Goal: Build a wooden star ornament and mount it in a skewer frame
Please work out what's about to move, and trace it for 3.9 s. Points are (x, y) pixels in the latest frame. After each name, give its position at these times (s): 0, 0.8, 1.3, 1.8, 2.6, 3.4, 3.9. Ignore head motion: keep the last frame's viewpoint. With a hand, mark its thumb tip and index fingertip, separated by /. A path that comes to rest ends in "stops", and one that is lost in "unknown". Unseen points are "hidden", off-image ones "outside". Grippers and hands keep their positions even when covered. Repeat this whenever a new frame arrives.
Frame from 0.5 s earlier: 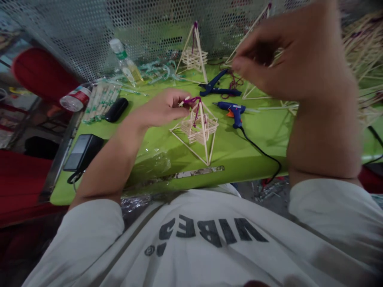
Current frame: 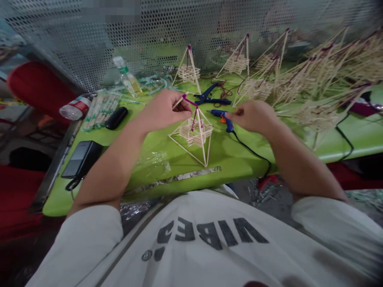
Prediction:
wooden stick: (179, 101) (177, 102) (182, 96) (188, 99) (189, 103) (186, 95) (183, 96)
blue hot glue gun: (224, 117) (224, 117) (224, 117) (224, 117) hidden (233, 91) (251, 80)
left hand: (189, 116)/(187, 114) (181, 109)/(177, 118) (186, 106)/(185, 107) (193, 119)/(191, 115) (197, 123)/(186, 123) (182, 103)/(184, 112) (173, 102)/(186, 95)
right hand: (221, 114)/(239, 121) (170, 202)/(155, 186) (168, 200)/(154, 186) (175, 192)/(186, 182) unknown

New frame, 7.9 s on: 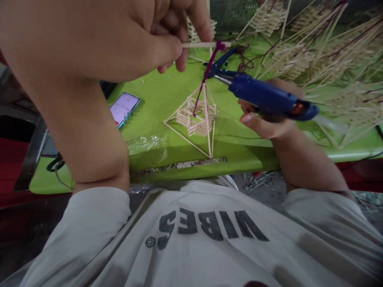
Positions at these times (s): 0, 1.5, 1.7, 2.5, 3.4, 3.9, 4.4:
skewer pyramid frame with wooden star on purple yarn: (196, 120) hidden (204, 107) stops
wooden stick: (197, 45) (199, 114) (193, 111) (203, 100) (132, 24) stops
blue hot glue gun: (266, 97) hidden (240, 106) (289, 57) hidden hidden (251, 92)
left hand: (188, 39)/(190, 21) (191, 67)/(206, 74) (190, 71)/(205, 70) (199, 79)/(205, 62) (201, 40)/(201, 38) (201, 34)/(204, 39) (194, 38)/(205, 37)

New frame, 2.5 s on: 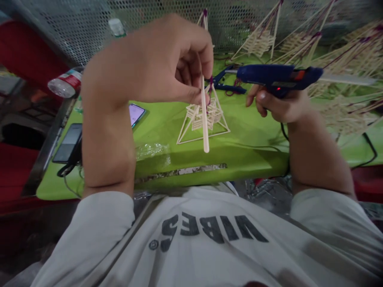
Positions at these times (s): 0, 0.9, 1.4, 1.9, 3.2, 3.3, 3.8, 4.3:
wooden stick: (204, 113) (149, 57) (150, 59) (148, 58) (143, 55) stops
blue hot glue gun: (276, 78) hidden hidden (246, 106) (240, 108) (240, 108) (243, 106) (247, 104)
left hand: (201, 97)/(205, 83) (202, 69)/(202, 65) (203, 65)/(204, 65) (196, 66)/(205, 64) (196, 71)/(205, 65) (196, 71)/(205, 67) (189, 73)/(203, 65) (191, 72)/(203, 67)

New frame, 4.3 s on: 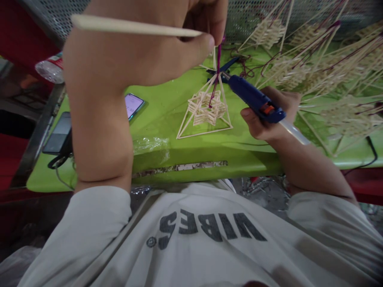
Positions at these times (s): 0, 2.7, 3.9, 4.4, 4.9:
skewer pyramid frame with wooden star on purple yarn: (206, 110) (206, 110) (203, 109) (203, 106) (198, 111)
wooden stick: (141, 28) outside (167, 40) (174, 51) (162, 63)
blue hot glue gun: (255, 98) (247, 87) (240, 91) (233, 88) (227, 87)
left hand: (199, 55)/(212, 51) (207, 43)/(210, 42) (200, 53)/(213, 58) (204, 62)/(212, 59) (198, 64)/(204, 64)
right hand: (241, 113)/(261, 112) (230, 107)/(245, 95) (220, 116)/(236, 100) (218, 115)/(228, 102) (216, 114)/(224, 99)

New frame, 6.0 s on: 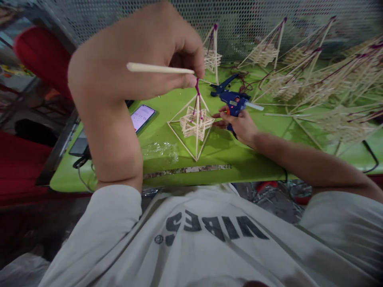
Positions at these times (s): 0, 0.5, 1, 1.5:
skewer pyramid frame with wooden star on purple yarn: (194, 125) (191, 118) stops
blue hot glue gun: (233, 101) (221, 91) (226, 95) (218, 123)
left hand: (198, 80)/(195, 83) (201, 72)/(194, 84) (195, 79)/(192, 86) (195, 80)/(193, 82)
right hand: (217, 113)/(221, 112) (205, 102)/(211, 100) (207, 104)/(216, 106) (202, 139)/(213, 129)

